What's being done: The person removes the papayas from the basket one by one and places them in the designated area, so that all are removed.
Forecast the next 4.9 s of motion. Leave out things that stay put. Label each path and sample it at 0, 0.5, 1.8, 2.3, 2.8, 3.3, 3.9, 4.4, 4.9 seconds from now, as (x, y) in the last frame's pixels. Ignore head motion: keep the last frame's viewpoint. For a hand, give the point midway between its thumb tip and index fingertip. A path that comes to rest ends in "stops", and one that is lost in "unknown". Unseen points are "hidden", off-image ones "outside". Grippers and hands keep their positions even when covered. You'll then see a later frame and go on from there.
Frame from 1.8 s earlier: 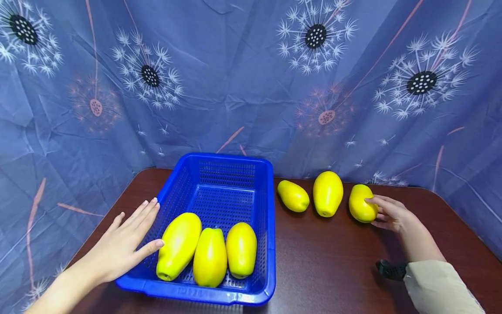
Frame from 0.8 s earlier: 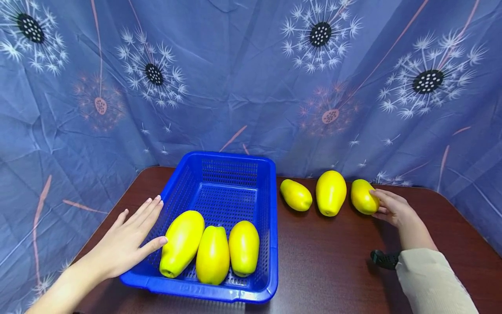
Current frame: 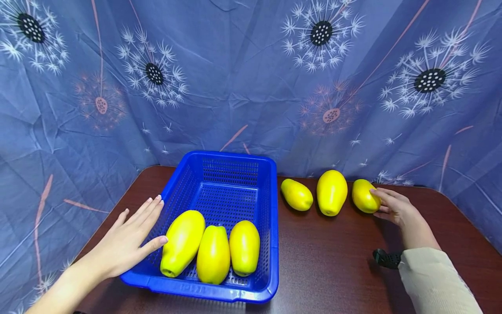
yellow papaya: (245, 248) (245, 248) (245, 248) (245, 248) (245, 248) (244, 248) (239, 230) (236, 225) (234, 224)
right hand: (377, 189) (386, 184) (300, 173) (253, 200) (243, 229) (242, 238) (237, 221) (231, 216) (233, 211)

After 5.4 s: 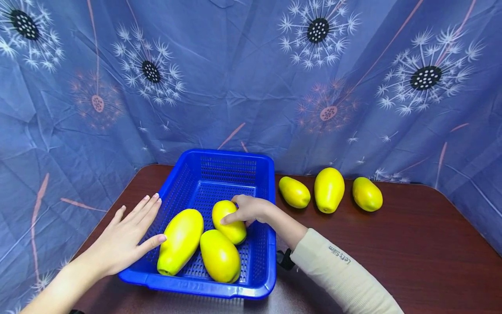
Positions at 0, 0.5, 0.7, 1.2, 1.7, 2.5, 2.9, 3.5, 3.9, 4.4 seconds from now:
yellow papaya: (229, 222) (227, 218) (222, 201) (223, 185) (260, 174) (310, 183) (317, 203) (314, 221) (308, 233) (309, 234)
right hand: (230, 213) (229, 206) (225, 189) (229, 170) (269, 161) (321, 171) (331, 190) (324, 213) (317, 225) (316, 226)

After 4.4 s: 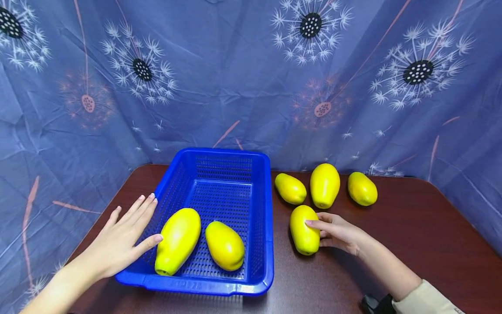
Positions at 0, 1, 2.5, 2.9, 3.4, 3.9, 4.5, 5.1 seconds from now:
yellow papaya: (225, 246) (225, 246) (225, 246) (225, 246) (225, 246) (224, 245) (218, 247) (216, 220)
right hand: (313, 222) (313, 222) (306, 188) (265, 195) (233, 213) (225, 231) (219, 239) (223, 209)

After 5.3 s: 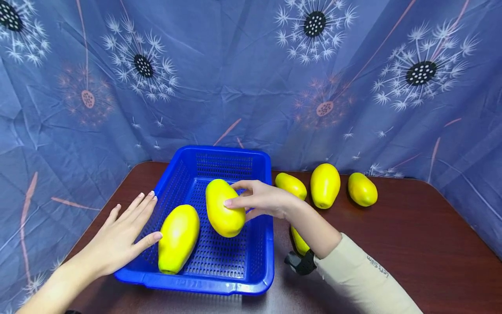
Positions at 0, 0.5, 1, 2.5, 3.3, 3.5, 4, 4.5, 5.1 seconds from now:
yellow papaya: (225, 208) (253, 190) (285, 184) (348, 211) (344, 234) stops
right hand: (231, 196) (260, 179) (292, 174) (361, 202) (354, 225) stops

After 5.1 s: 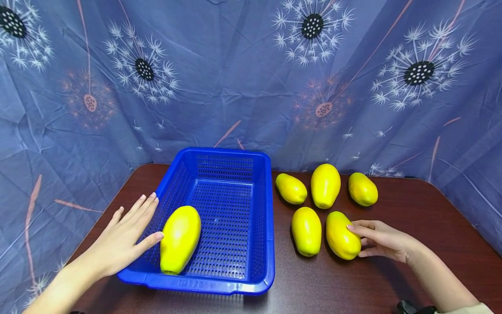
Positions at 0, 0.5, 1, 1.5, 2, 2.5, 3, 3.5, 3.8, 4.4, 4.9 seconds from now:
right hand: (355, 226) (363, 222) (362, 198) (325, 173) (277, 165) (225, 175) (201, 187) (193, 212) (191, 219) (185, 224) (183, 227)

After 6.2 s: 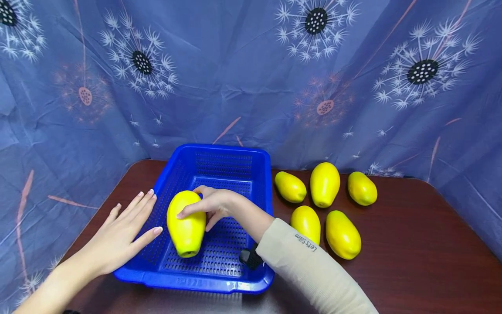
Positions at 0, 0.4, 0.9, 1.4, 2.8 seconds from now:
large yellow papaya: (187, 223) (190, 208) (195, 197) (209, 184) (300, 171)
right hand: (189, 206) (194, 189) (201, 178) (216, 164) (311, 152)

